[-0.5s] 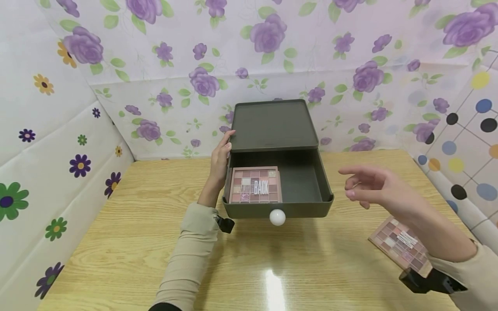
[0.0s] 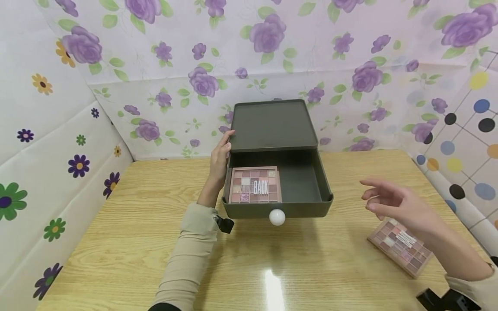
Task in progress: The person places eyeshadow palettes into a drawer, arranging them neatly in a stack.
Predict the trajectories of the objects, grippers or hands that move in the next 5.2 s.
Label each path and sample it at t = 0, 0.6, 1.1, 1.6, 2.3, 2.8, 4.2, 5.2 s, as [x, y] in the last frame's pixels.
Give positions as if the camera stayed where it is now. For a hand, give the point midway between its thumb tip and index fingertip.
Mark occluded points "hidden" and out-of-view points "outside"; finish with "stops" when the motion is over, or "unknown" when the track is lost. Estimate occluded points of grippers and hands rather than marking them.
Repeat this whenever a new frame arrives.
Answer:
pink eyeshadow palette: [400, 245] [400, 245] [400, 245] [400, 245] [400, 245] [401, 244] [397, 230] [398, 211]
right hand: [359, 192] [382, 208] [396, 219] [406, 234] [411, 243] [409, 242] [412, 216] [419, 198]

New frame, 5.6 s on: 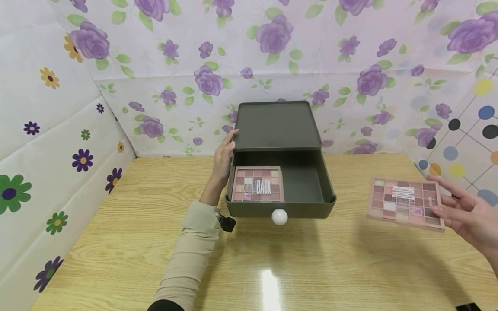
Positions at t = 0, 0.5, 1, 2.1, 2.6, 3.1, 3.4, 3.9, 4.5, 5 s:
pink eyeshadow palette: [405, 203] [405, 190] [393, 182] [337, 173] [314, 172] [289, 171] [275, 170] [258, 174] [258, 181] [259, 183]
right hand: [424, 191] [424, 178] [411, 168] [350, 159] [326, 156] [302, 154] [290, 154] [273, 159] [275, 165] [276, 170]

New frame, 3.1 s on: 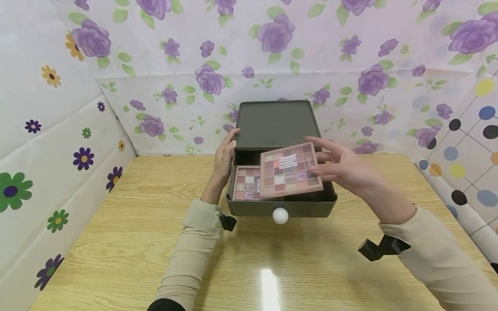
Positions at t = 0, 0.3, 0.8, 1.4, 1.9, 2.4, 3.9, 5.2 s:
pink eyeshadow palette: [290, 170] [276, 170] [259, 173] [259, 180] [261, 182] [261, 161] stops
dark green drawer with white knob: [281, 190] [281, 190] [281, 190] [281, 190] [281, 190] [281, 190] [282, 189] [280, 175]
right hand: [303, 154] [291, 154] [274, 158] [276, 164] [277, 169] [288, 188] [279, 215] [276, 192]

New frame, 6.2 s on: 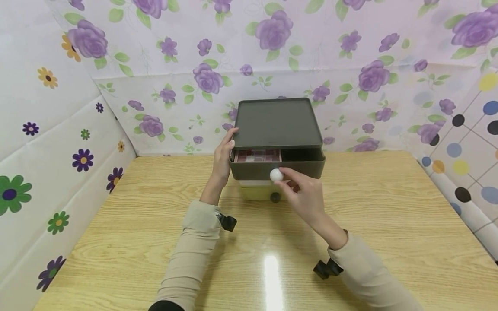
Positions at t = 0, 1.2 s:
right hand: [274, 176] [274, 163]

